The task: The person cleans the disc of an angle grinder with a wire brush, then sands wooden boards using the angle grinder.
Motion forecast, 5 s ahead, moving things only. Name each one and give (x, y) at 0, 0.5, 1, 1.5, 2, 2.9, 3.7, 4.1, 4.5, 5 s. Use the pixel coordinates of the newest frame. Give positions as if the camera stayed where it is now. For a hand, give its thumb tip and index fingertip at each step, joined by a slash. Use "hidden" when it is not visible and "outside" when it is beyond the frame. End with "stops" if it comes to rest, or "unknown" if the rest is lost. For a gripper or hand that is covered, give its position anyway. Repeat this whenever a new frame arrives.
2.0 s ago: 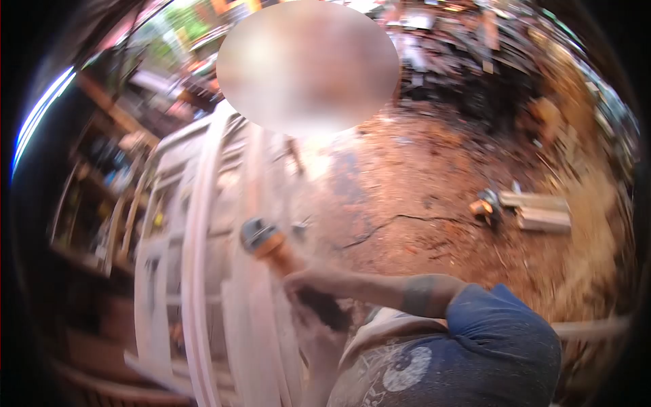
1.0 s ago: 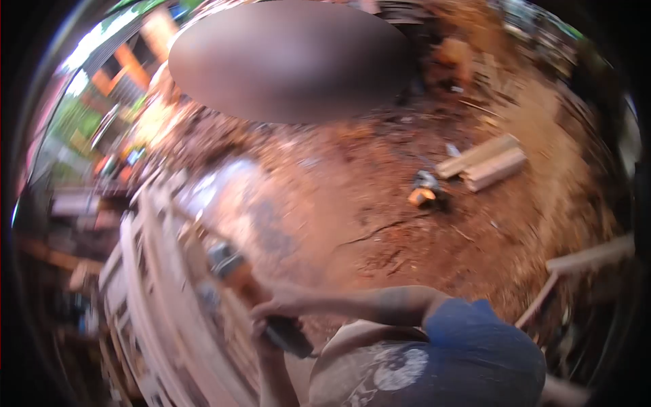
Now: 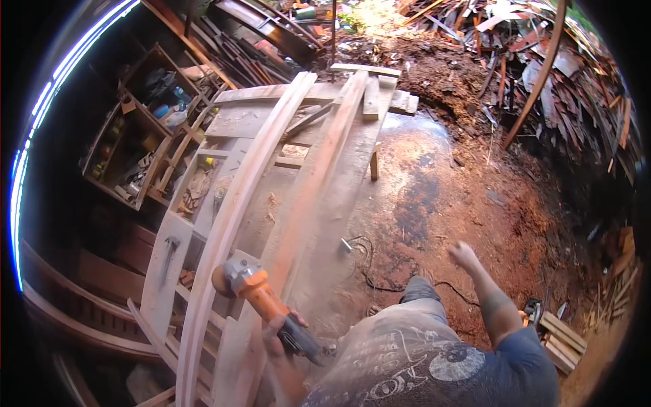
orange and black angle grinder: (267, 303) (269, 272) (277, 258) (275, 250) (275, 252) (274, 252) (280, 254) (331, 230) (347, 187) (343, 175)
wooden-handled wire brush: (307, 120) (307, 120) (301, 123) (258, 138) (253, 182) (259, 191) (263, 145) (356, 130) (403, 132) (375, 128)
left hand: (279, 319)/(284, 306) (296, 271)/(283, 273) (300, 256)/(272, 264) (289, 270)/(267, 263) (289, 272)/(268, 265) (290, 272)/(268, 264) (293, 273)/(267, 264) (333, 252)/(314, 232) (348, 205)/(334, 187) (356, 174)/(335, 169)
right hand: (450, 251)/(452, 255) (319, 115)/(322, 114) (311, 114)/(300, 108) (280, 124)/(264, 122) (276, 160)/(249, 171) (279, 171)/(252, 181) (288, 142)/(283, 141) (370, 136)/(368, 136) (420, 140)/(412, 126) (400, 129)/(378, 118)

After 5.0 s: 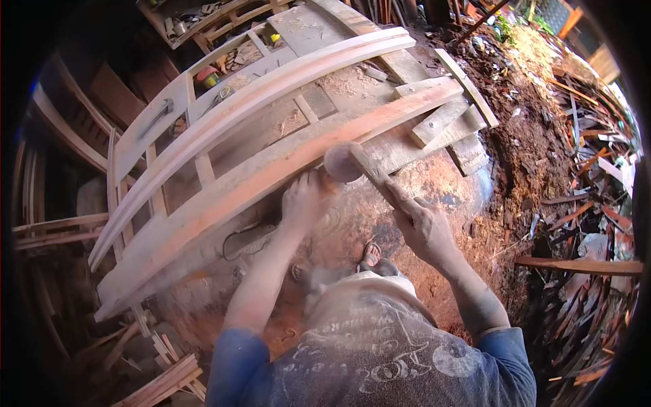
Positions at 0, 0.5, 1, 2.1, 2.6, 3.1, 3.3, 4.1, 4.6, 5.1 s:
wooden-handled wire brush: (381, 181) (348, 153) (362, 172) (356, 149) (340, 149) (330, 146) (326, 138) (349, 137) (320, 140) (309, 141)
left hand: (331, 195)/(315, 173) (347, 188)/(320, 175) stops
right hand: (404, 212)/(392, 178) (371, 179)/(351, 143) (380, 194)/(365, 163) (371, 176)/(359, 146) (358, 176)/(342, 147) (354, 171)/(331, 141) (342, 164)/(330, 136) (365, 165)/(353, 136) (342, 164)/(326, 139) (336, 166)/(316, 140)

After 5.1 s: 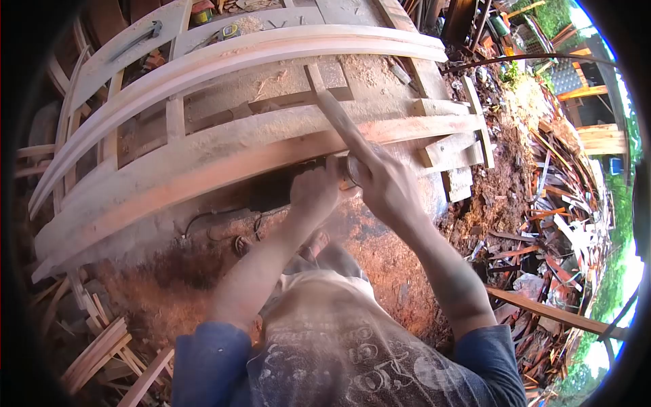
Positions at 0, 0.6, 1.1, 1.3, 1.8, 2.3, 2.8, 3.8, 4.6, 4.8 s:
wooden-handled wire brush: (351, 135) (380, 127) (375, 129) (408, 215) (421, 192) (388, 147) (386, 143) (387, 140) (422, 194) (383, 127)
right hand: (372, 175)/(362, 138) (389, 152)/(385, 118) (386, 160)/(381, 126) (412, 233)/(413, 200) (426, 228)/(429, 194) (397, 178)/(393, 142) (394, 172)/(391, 140) (394, 167)/(393, 134) (431, 216)/(425, 185) (400, 156)/(392, 124)

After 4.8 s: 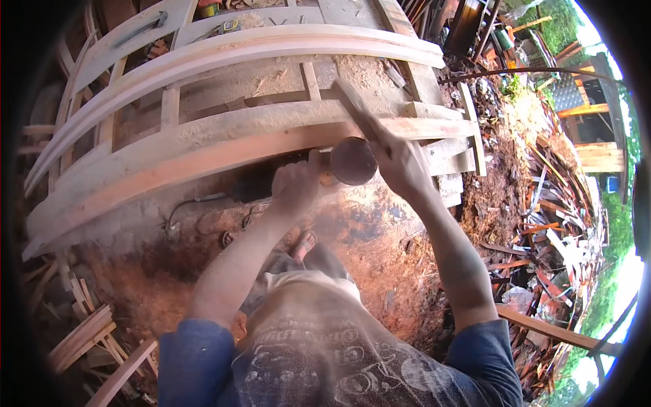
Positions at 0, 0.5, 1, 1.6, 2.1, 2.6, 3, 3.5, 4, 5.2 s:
wooden-handled wire brush: (366, 123) (378, 140) (375, 177) (340, 156) (350, 177) (388, 214) (345, 117) (353, 121) (351, 133) (380, 156)
left hand: (338, 187)/(312, 161) (333, 184)/(311, 156) (337, 185)/(313, 160) (337, 188)/(313, 158) (320, 173)/(312, 160) (337, 190)/(311, 150) (349, 190)/(315, 157) (350, 193)/(316, 160) (350, 190)/(315, 158) (350, 186)/(317, 156)
right hand: (382, 153)/(375, 121) (392, 171)/(386, 141) (385, 206)/(381, 172) (356, 188)/(349, 155) (363, 209)/(357, 178) (398, 253)/(397, 217) (354, 146)/(350, 112) (363, 153)/(360, 122) (365, 166)/(359, 133) (387, 184)/(385, 151)

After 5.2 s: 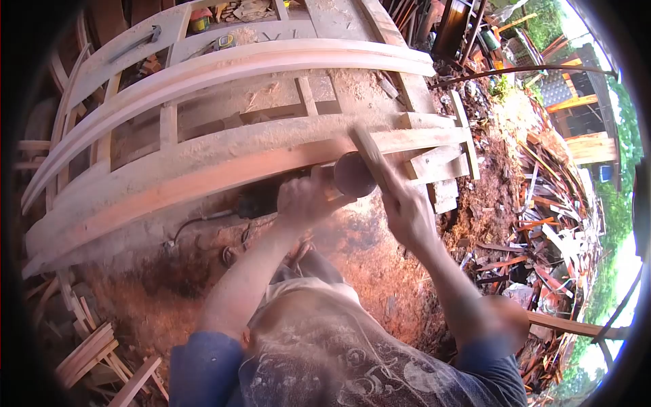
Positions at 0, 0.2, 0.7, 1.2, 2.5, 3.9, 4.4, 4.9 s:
wooden-handled wire brush: (380, 170) (363, 131) (415, 233) (366, 153) (398, 207) (372, 148) (431, 180) (381, 84)
left hand: (353, 200)/(319, 172) (353, 201)/(320, 176) (347, 203)/(313, 168) (348, 199)/(315, 175) (331, 193)/(314, 176) (337, 199)/(312, 177) stops
right hand: (388, 197)/(386, 165) (381, 164)/(379, 134) (422, 241)/(416, 221) (383, 189)/(376, 160) (410, 231)/(406, 204) (394, 192)/(391, 156) (440, 205)/(445, 180) (396, 94)/(394, 73)

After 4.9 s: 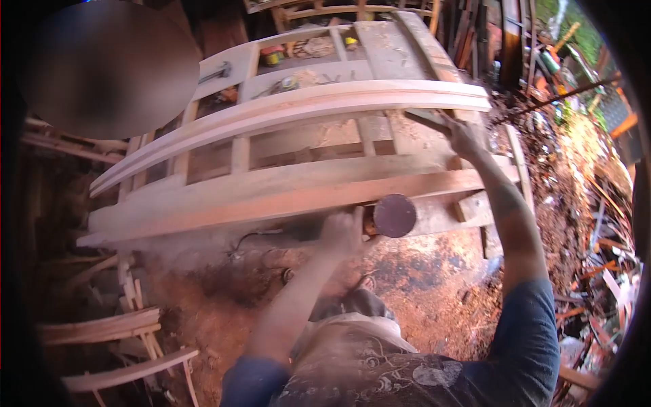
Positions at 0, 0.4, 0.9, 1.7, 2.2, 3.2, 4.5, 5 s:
orange and black angle grinder: (353, 223) (354, 226) (362, 236) (421, 324) (354, 350) (299, 296) (169, 257) (111, 254)
left hand: (381, 235)/(359, 211) (379, 237)/(356, 211) (382, 251)/(373, 232) (346, 181)/(327, 185) (341, 195)/(333, 184) (288, 347)/(285, 306) (164, 254)/(176, 259) (109, 251)/(111, 251)
right hand: (444, 134)/(440, 112) (426, 258)/(424, 242) (408, 301)/(409, 284) (400, 337)/(402, 319) (330, 359)/(338, 344) (285, 308)/(287, 301) (159, 270)/(176, 255) (111, 269)/(117, 261)

